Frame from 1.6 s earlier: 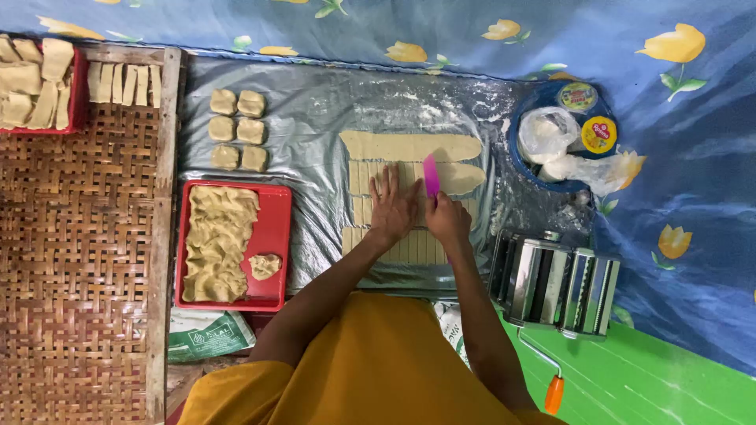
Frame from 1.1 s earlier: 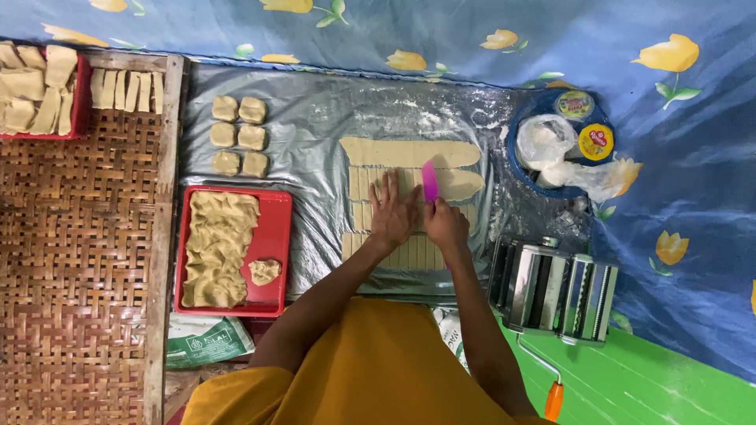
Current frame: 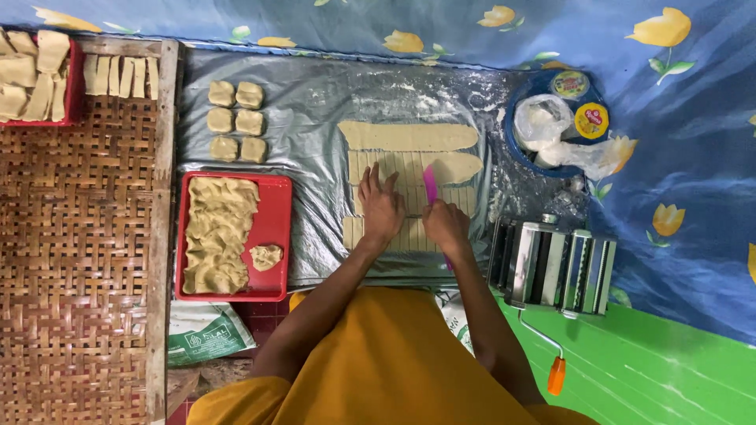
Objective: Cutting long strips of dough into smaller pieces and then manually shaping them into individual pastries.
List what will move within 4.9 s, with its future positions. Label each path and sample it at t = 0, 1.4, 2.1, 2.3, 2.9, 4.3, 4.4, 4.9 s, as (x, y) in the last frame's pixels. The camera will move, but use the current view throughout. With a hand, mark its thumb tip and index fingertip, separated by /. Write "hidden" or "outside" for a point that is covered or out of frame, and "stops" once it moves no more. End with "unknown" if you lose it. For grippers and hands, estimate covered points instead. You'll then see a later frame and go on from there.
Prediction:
pink plastic spatula: (432, 194) (452, 176) (439, 174) (438, 174) (437, 176) (449, 198) (448, 197) (443, 176)
left hand: (398, 198)/(398, 176) (401, 211)/(404, 192) (420, 196)/(426, 175) (423, 195)/(428, 172) (427, 191)/(429, 173) (421, 195)/(423, 174) stops
right hand: (428, 204)/(432, 217) (447, 185)/(451, 197) (438, 186)/(441, 196) (438, 187)/(441, 196) (435, 190)/(440, 195) (448, 208)/(452, 218) (448, 207)/(453, 217) (440, 187)/(444, 198)

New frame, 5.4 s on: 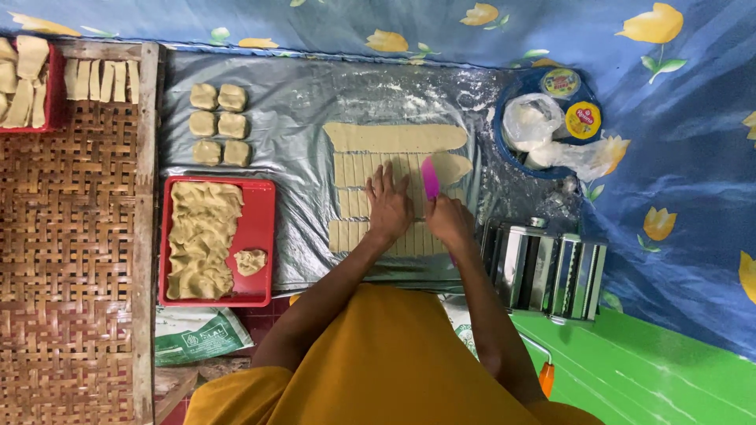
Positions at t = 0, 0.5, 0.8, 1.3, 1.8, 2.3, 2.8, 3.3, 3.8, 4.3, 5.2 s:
pink plastic spatula: (431, 188) (433, 203) (433, 205) (427, 190) (433, 179) (435, 177) (434, 178) (432, 179) (433, 184) (437, 202) (438, 180)
left hand: (406, 202)/(407, 179) (406, 202)/(407, 179) (406, 202)/(406, 180) (406, 203)/(408, 180) (416, 200)/(423, 177) (419, 203)/(423, 179) (419, 202)/(422, 180) (413, 202)/(414, 178) (406, 203)/(406, 178) (406, 203)/(406, 179) (415, 212)/(417, 188)
right hand: (429, 197)/(434, 211) (430, 213)/(438, 225) (431, 214)/(438, 228) (428, 201)/(432, 209) (430, 190)/(436, 201) (433, 189)/(437, 199) (433, 185)/(433, 196) (426, 189)/(432, 196) (429, 195)/(431, 211) (432, 213)/(439, 226) (435, 190)/(440, 202)

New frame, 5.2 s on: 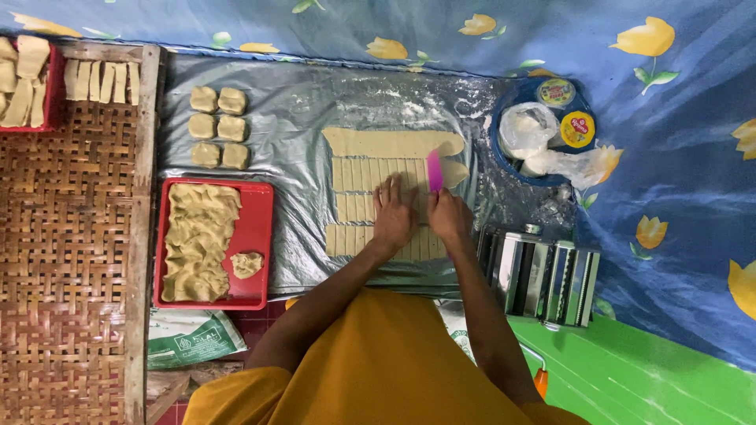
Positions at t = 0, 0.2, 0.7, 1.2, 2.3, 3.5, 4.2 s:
pink plastic spatula: (436, 182) (439, 182) (441, 180) (438, 182) (445, 206) (448, 180) (448, 179)
right hand: (433, 192)/(438, 204) (436, 192)/(442, 203) (437, 192)/(443, 201) (435, 191)/(440, 202) (442, 218)/(450, 227) (446, 191)/(450, 201) (445, 192)/(448, 202)

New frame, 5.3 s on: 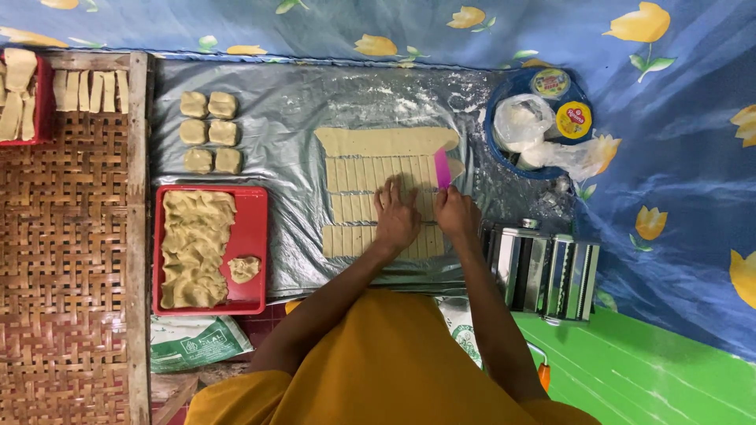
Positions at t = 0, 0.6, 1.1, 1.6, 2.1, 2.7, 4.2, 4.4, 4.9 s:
pink plastic spatula: (444, 179) (445, 179) (445, 178) (444, 184) (448, 206) (446, 183) (450, 175) (451, 177) (453, 192)
right hand: (441, 190)/(446, 202) (441, 191)/(447, 200) (440, 190)/(447, 200) (438, 198)/(443, 209) (444, 220)/(451, 228) (444, 194)/(447, 204) (447, 186)/(451, 197) (447, 186)/(452, 199) (450, 205)/(456, 215)

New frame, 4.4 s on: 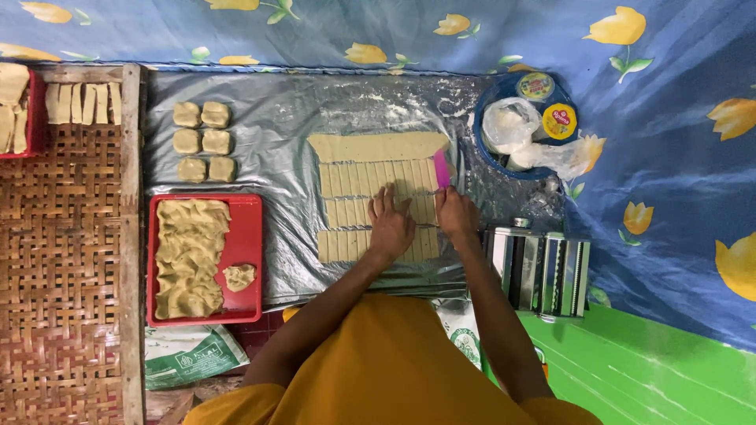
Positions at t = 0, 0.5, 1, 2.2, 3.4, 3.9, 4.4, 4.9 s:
pink plastic spatula: (443, 179) (446, 194) (452, 207) (356, 221) (332, 255) (260, 273) (268, 275) (280, 273)
rounded dough offcut: (454, 164) (454, 164) (454, 164) (449, 172) (317, 274) (230, 295) (206, 294) hidden
left hand: (410, 221)/(410, 202) (410, 219)/(411, 203) (409, 218)/(409, 200) (344, 202)/(348, 211) (317, 238)/(320, 235) (235, 292)/(227, 281) (206, 291)/(207, 281) (224, 271)/(223, 264)
right hand: (439, 189)/(445, 201) (443, 207)/(449, 217) (446, 223)/(450, 232) (445, 172)/(451, 168) (334, 246)/(327, 256) (247, 291)/(252, 288) (254, 285)/(257, 281) (267, 283)/(270, 281)

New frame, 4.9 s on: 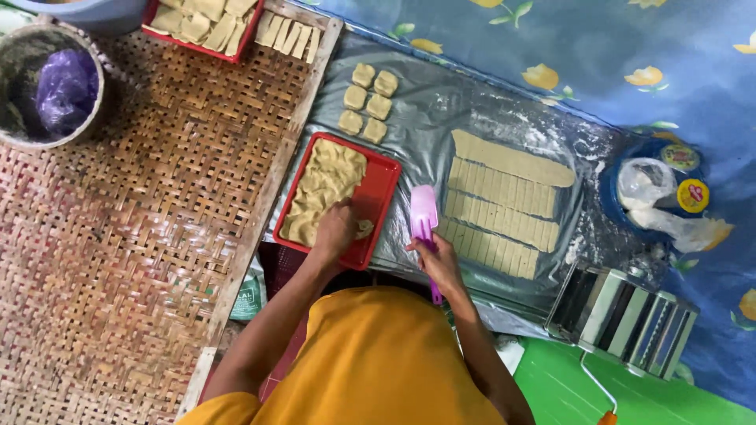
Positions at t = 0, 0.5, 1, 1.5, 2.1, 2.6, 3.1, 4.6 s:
pink plastic spatula: (426, 236) (430, 243) (462, 210) (464, 185) (470, 171) (466, 170) (465, 174) (497, 212)
small dough scrap: hidden hidden hidden hidden hidden (460, 149) (460, 149) (394, 160)
left hand: (350, 223)/(351, 217) (362, 229)/(353, 227) (362, 230)/(359, 225) (404, 193)/(406, 186) (440, 157)/(447, 146) (449, 161)/(459, 146) (451, 158)/(461, 145) (388, 167)/(386, 164)
right hand: (413, 241)/(413, 241) (422, 246)/(419, 243) (457, 210)/(451, 215) (461, 184)/(460, 189) (469, 169)/(468, 174) (461, 174)/(465, 179) (462, 178)/(461, 190) (495, 211)/(493, 208)

